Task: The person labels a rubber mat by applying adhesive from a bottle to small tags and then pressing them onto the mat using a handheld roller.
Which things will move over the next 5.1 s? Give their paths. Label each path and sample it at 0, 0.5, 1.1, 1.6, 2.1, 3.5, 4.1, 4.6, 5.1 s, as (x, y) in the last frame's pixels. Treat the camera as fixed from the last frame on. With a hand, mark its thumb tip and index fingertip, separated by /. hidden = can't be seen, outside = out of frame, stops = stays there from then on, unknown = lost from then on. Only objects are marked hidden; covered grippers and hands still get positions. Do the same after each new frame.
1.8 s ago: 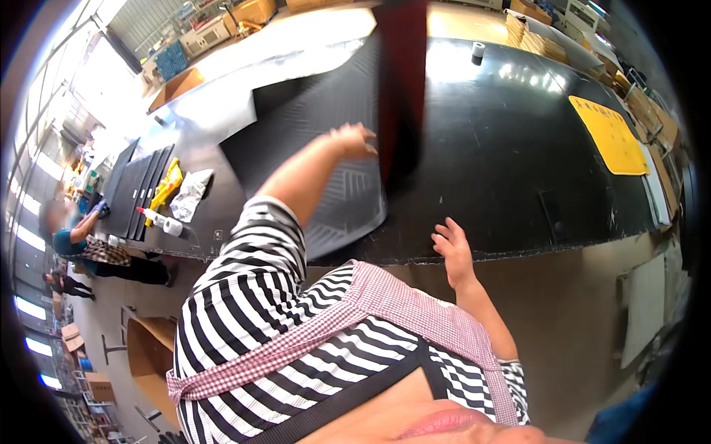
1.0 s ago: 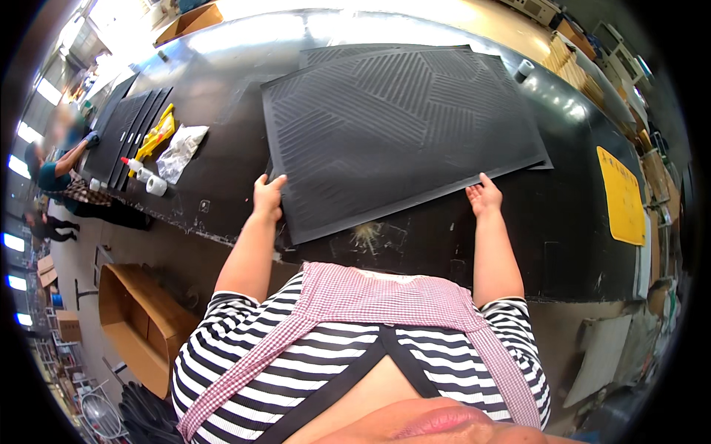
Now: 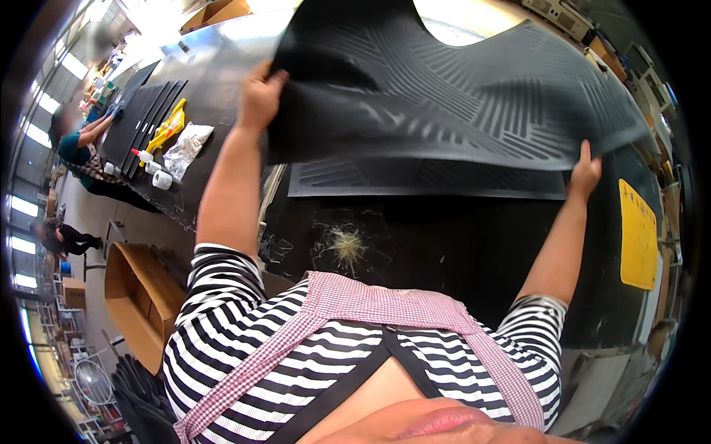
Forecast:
black patterned rubber mat: (444, 98) (444, 127) (427, 116) (431, 123) (436, 116) (384, 152) (389, 158) (391, 156) (408, 161)
black patterned rubber mat: (422, 180) (422, 180) (422, 180) (422, 180) (305, 93) (248, 129) (250, 131) (249, 137) (261, 132)
left hand: (287, 72)/(284, 62) (345, 151)/(335, 137) (327, 147)/(327, 140) (328, 146)/(329, 140) (334, 152)/(331, 143) (263, 173)/(261, 175) (271, 172)/(268, 175) (274, 172)/(271, 175) (276, 170)/(271, 170)
right hand: (587, 141)/(585, 140) (553, 192)/(551, 196) (542, 177)/(540, 182) (544, 188)/(546, 191) (536, 188)/(536, 195) (499, 242)/(495, 245) (508, 247)/(499, 246) (510, 242)/(501, 241) (489, 248)/(494, 249)

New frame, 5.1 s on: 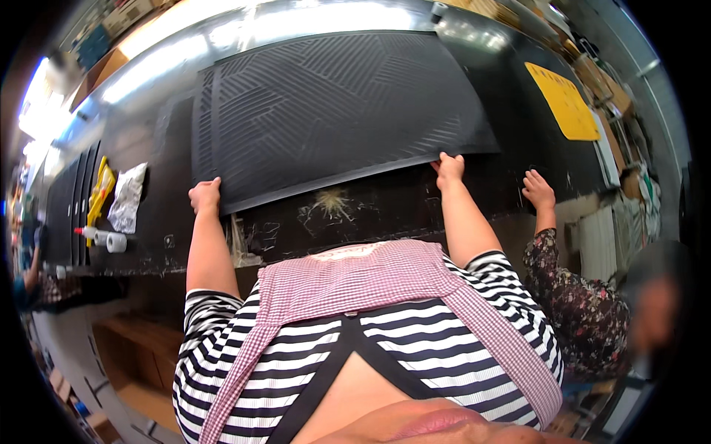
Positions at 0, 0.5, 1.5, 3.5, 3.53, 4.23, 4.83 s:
black patterned rubber mat: (339, 109) (328, 107) (290, 138) (292, 163) (289, 163) (243, 149) (243, 149)
black patterned rubber mat: (203, 128) (195, 143) (182, 158) (170, 181) (169, 180) (163, 177) (163, 177)
left hand: (219, 179)/(214, 183) (208, 203)/(203, 202) (186, 224)/(171, 220) (190, 248)/(186, 250) (190, 248)/(186, 249) (226, 359)/(233, 356) (153, 339)/(151, 336)
right hand: (440, 151)/(445, 150) (444, 140)/(444, 144) (407, 177)/(399, 183) (463, 197)/(457, 202) (464, 196)/(458, 202) (205, 277)/(203, 272) (132, 239)/(131, 237)

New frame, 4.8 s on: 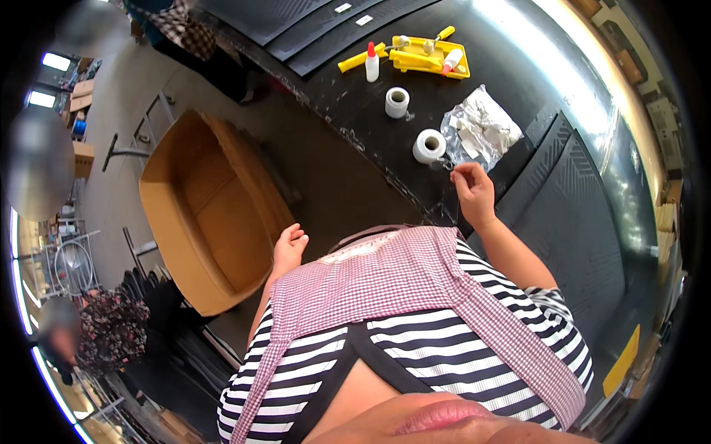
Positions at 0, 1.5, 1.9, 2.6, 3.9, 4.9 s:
white plastic glue bottle: (372, 68) (421, 119) (456, 140) (471, 145) (484, 236) (470, 222)
red bottle cap: (371, 49) (409, 49) (410, 42) hidden (408, 53) hidden
yellow-handled hand roller: (359, 59) (359, 59) (359, 59) (359, 59) (359, 59) (483, 164)
left hand: (308, 237)/(300, 225) (416, 54)/(426, 59) (410, 46)/(412, 39) (413, 53)/(412, 48) (412, 15)/(420, 20) (478, 176)/(476, 166)
right hand: (455, 174)/(456, 171) (411, 120)/(420, 109) (444, 136)/(458, 124) (459, 135)/(478, 123) (471, 227)/(486, 222) (452, 212)/(464, 203)

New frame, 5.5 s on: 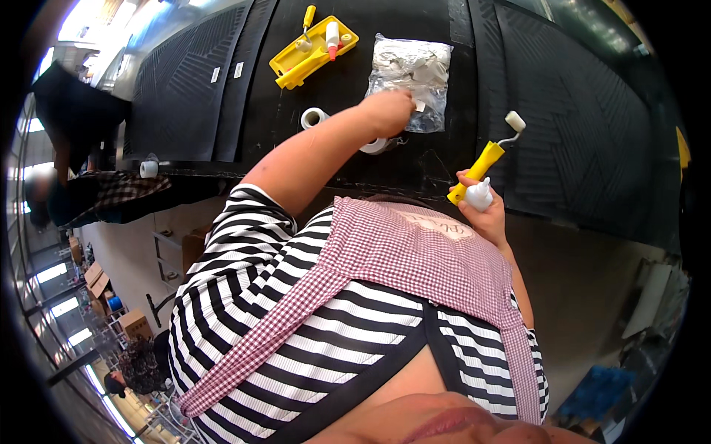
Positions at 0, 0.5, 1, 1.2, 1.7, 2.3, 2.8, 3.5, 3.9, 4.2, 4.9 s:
white plastic glue bottle: (479, 196) (482, 193) (492, 196) (491, 190) (503, 183) (535, 87) (507, 69) (513, 60) (513, 69) (517, 71) (523, 73)
yellow-handled hand roller: (484, 162) (490, 163) (502, 165) (497, 159) (457, 129) stops
small white tags: hidden hidden (416, 108) (431, 118) (454, 146) (494, 155) stops
left hand: (397, 118)/(411, 113) (402, 97)/(399, 95) (409, 112)/(403, 107) (430, 124)/(428, 114) (451, 152)/(448, 148) (485, 151)/(484, 147) (485, 155)/(485, 151) stops
right hand: (456, 204)/(459, 181) (461, 202)/(462, 181) (474, 209)/(474, 185) (475, 205)/(470, 181) (495, 198)/(494, 174) (531, 85)/(532, 82) (497, 70)/(504, 70) (505, 54)/(502, 58) (504, 63)/(502, 67) (509, 65)/(506, 68) (516, 66)/(512, 69)

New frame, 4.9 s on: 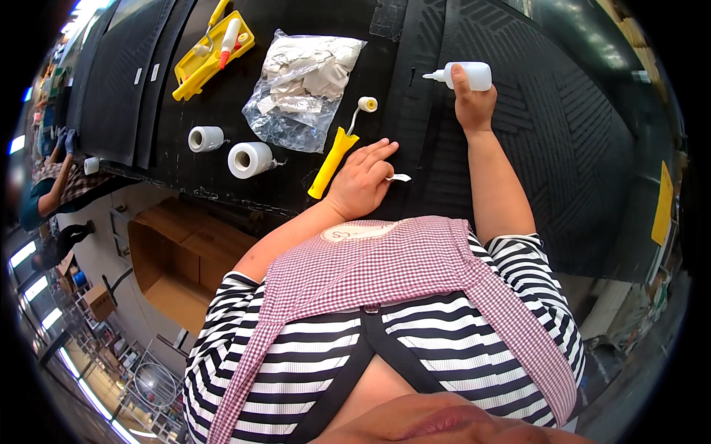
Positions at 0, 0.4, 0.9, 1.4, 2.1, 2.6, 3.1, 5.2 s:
white plastic glue bottle: (464, 77) (465, 73) (462, 82) (451, 83) (458, 68) (458, 73) (456, 75) (484, 94)
right hand: (454, 68)/(452, 70) (455, 63)/(455, 67) (450, 73)/(452, 76) (439, 76)/(442, 77) (448, 58)/(448, 62) (445, 64)/(448, 67) (444, 68)/(448, 71) (478, 86)/(476, 86)

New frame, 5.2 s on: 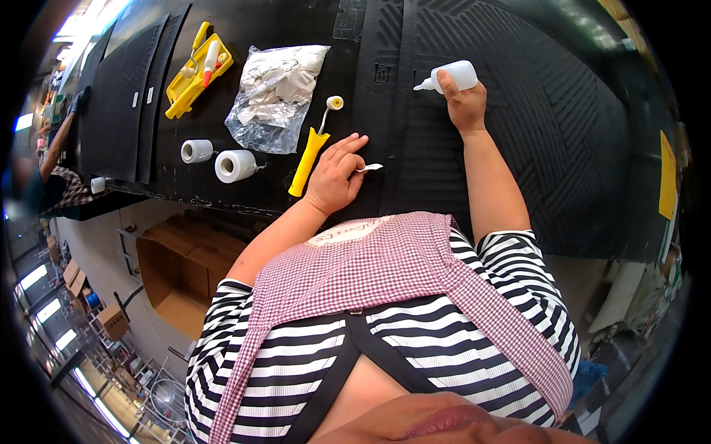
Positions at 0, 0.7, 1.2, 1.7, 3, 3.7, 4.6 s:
white plastic glue bottle: (451, 78) (465, 69) (464, 81) (459, 83) (460, 70) (509, 87) (518, 96)
small white tags: hidden (372, 168) (373, 167) (372, 167) hidden (377, 166) (362, 115)
right hand: (442, 71)/(443, 72) (454, 62)/(457, 65) (453, 74)/(454, 75) (447, 76)/(450, 78) (449, 64)/(451, 67) (519, 84)/(508, 88) (460, 96)/(442, 98)

